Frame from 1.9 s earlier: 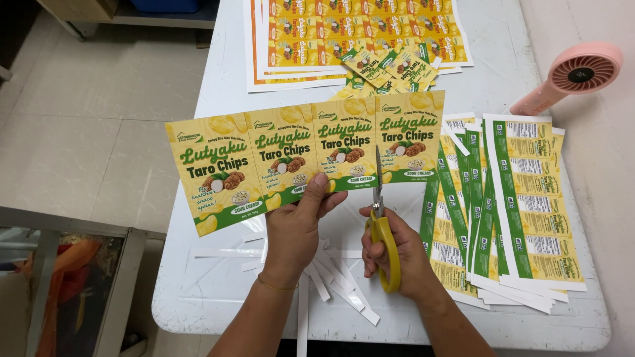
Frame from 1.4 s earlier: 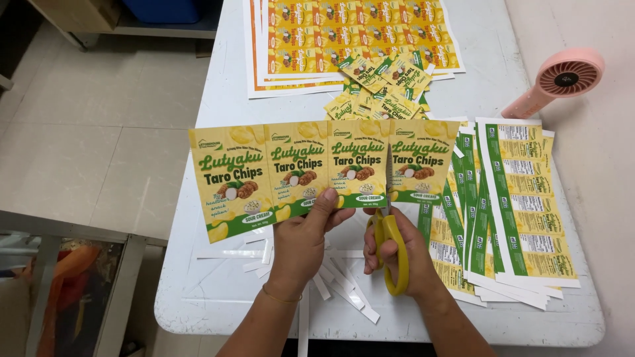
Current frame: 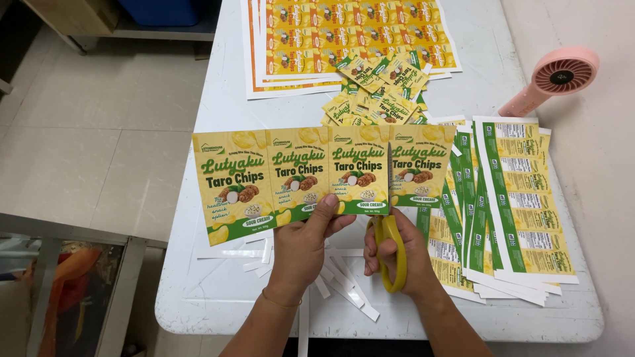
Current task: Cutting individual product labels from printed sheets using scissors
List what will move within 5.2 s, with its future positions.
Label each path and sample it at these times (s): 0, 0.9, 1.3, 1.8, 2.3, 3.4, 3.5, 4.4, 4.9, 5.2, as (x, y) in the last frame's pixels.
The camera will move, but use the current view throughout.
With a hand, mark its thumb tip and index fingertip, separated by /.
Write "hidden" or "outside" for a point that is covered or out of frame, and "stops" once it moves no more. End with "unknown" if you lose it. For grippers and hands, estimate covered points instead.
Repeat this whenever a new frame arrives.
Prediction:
yellow-handled scissors: (388, 222) (391, 217) (389, 207) (388, 199) (386, 189) (407, 196) (390, 234) (377, 237) stops
taro chips label strip: (325, 177) (320, 180) (321, 173) (320, 166) (321, 158) (297, 158) (291, 145) (336, 158) stops
left hand: (335, 197)/(342, 203) (337, 199)/(349, 213) (331, 204)/(330, 195) (333, 192)/(332, 186) (333, 185)/(332, 184) (314, 180)/(313, 178) (310, 169)/(306, 159) (350, 185)/(355, 186) (348, 185)/(354, 190) (347, 184)/(354, 192)
right hand: (389, 245)/(367, 216) (390, 235)/(369, 218) (381, 223)/(369, 215) (384, 202)/(367, 209) (375, 189)/(368, 200) (400, 198)/(385, 192) (401, 250)/(358, 237) (381, 257)/(349, 232) stops

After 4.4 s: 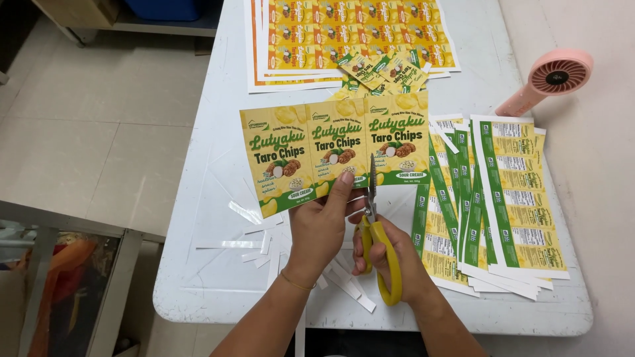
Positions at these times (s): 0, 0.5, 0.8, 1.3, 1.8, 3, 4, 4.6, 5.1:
yellow-handled scissors: (375, 228) (374, 228) (373, 228) (374, 229) (374, 229) (373, 226) (388, 222) stops
taro chips label strip: (336, 149) (335, 149) (335, 149) (335, 150) (336, 151) (336, 151) (358, 165) stops
left hand: (350, 175)/(354, 177) (348, 176)/(354, 182) (347, 175)/(353, 183) (348, 176)/(353, 183) (349, 177)/(355, 185) (350, 178)/(356, 181) (341, 186)/(346, 185) stops
right hand: (379, 246)/(348, 223) (379, 246)/(347, 222) (377, 245)/(347, 223) (377, 247)/(346, 224) (378, 247)/(345, 222) (365, 245)/(349, 227) (392, 238)/(360, 220) (384, 239)/(359, 219) (381, 241)/(361, 219)

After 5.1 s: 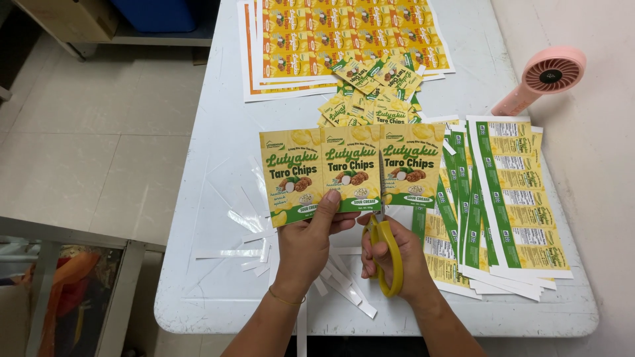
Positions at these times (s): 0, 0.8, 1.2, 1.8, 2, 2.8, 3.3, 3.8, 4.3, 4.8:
yellow-handled scissors: (383, 225) (388, 227) (387, 225) (389, 214) (385, 207) (416, 193) (375, 265) (372, 254) (374, 244) (375, 242)
taro chips label strip: (351, 171) (360, 180) (359, 179) (354, 179) (352, 174) (345, 187) (336, 137) (350, 145) (360, 153) (364, 156)
left hand: (335, 193)/(343, 194) (341, 203)/(349, 201) (340, 201)/(347, 198) (340, 200)/(346, 197) (337, 191)/(344, 197) (324, 214)/(330, 207) (319, 171)/(324, 165) (331, 180)/(335, 174) (338, 186)/(342, 184) (342, 189)/(346, 187)
right hand: (378, 247)/(359, 224) (389, 244)/(364, 231) (383, 244)/(366, 231) (389, 226)/(365, 222) (379, 211)/(364, 229) (388, 205)/(394, 190) (382, 286)/(348, 257) (380, 271)/(346, 245) (381, 268)/(347, 239) (381, 263)/(348, 239)

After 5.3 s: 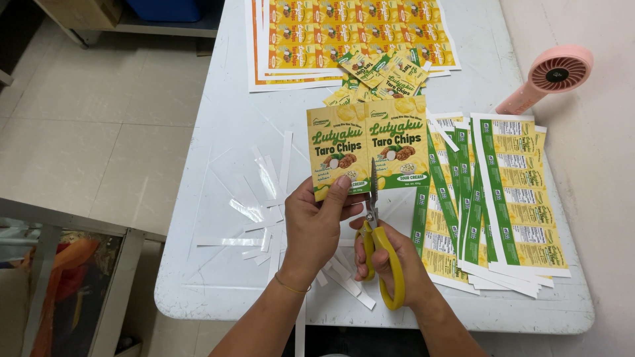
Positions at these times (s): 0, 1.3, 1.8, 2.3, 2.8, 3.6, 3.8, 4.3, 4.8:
yellow-handled scissors: (376, 232) (376, 228) (383, 227) (383, 226) (385, 226) (389, 226) (388, 225) (388, 220) (389, 216)
taro chips label strip: (368, 146) (370, 144) (381, 158) (381, 159) (383, 165) (388, 174) (386, 176) (385, 178) (375, 177)
left hand: (346, 178)/(350, 176) (348, 178)/(352, 175) (356, 188)/(362, 184) (356, 188)/(362, 185) (359, 192)/(363, 196) (365, 201)/(369, 202) stops
right hand: (382, 253)/(349, 230) (367, 248)/(355, 230) (386, 249)/(357, 229) (379, 248)/(358, 226) (387, 249)/(357, 228) (386, 249)/(361, 223) (390, 245)/(359, 226) (385, 240)/(371, 237) (385, 227)/(369, 243)

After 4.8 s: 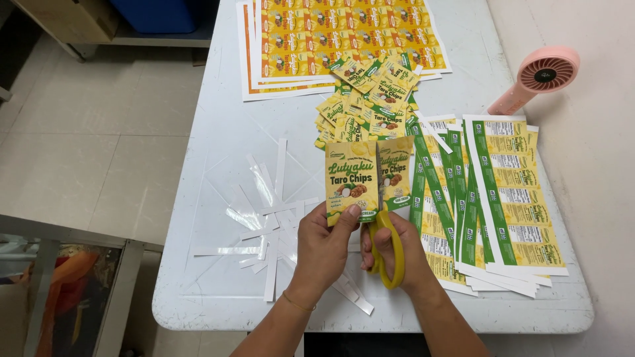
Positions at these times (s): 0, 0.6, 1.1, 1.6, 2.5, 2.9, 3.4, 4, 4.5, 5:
yellow-handled scissors: (382, 218) (370, 189) (364, 185) (408, 186) (375, 264) (372, 260) (370, 260) (371, 258) stops
taro chips label strip: (367, 180) (341, 157) (326, 155) (348, 177) (309, 198) stops
left hand: (357, 203)/(361, 209) (350, 174)/(348, 178) (334, 172)/(331, 175) (364, 200)/(360, 199) (333, 205)/(332, 194) (337, 208)/(338, 202) (336, 207)/(336, 199) (338, 207)/(336, 197) (338, 207)/(340, 201) (339, 207)/(341, 200)
right hand: (378, 229)/(364, 246) (366, 184)/(357, 217) (362, 174)/(354, 208) (374, 211)/(387, 186) (383, 296)/(347, 259) (378, 290)/(347, 256) (375, 288)/(347, 256) (375, 288)/(347, 255) (370, 284)/(350, 255) (360, 276)/(352, 254)

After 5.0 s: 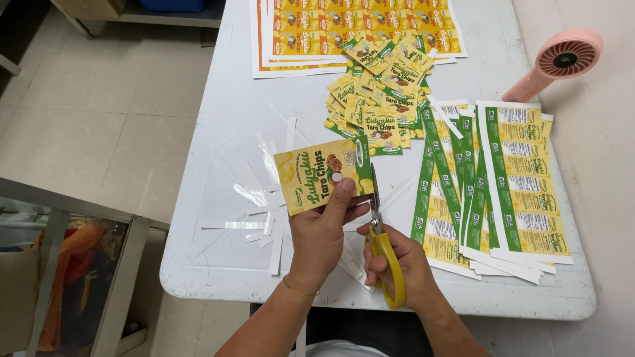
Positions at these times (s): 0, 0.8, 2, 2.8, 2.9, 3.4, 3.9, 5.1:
yellow-handled scissors: (379, 233) (382, 232) (385, 231) (387, 230) (387, 230) (398, 241) (443, 266) (445, 262)
taro chips label strip: (323, 176) (330, 181) (337, 187) (341, 191) (341, 191) (331, 190) (322, 157) (390, 137)
left hand: (349, 182)/(350, 176) (356, 187)/(356, 186) (360, 196)/(357, 190) (363, 200)/(363, 194) (363, 200)/(363, 195) (353, 200)/(347, 185) (331, 174)/(303, 154) (396, 149)/(360, 123)
right hand: (365, 253)/(358, 234) (382, 262)/(359, 235) (367, 252)/(364, 232) (369, 249)/(364, 228) (371, 246)/(365, 227) (390, 267)/(374, 240) (454, 286)/(415, 266) (452, 283)/(416, 264)

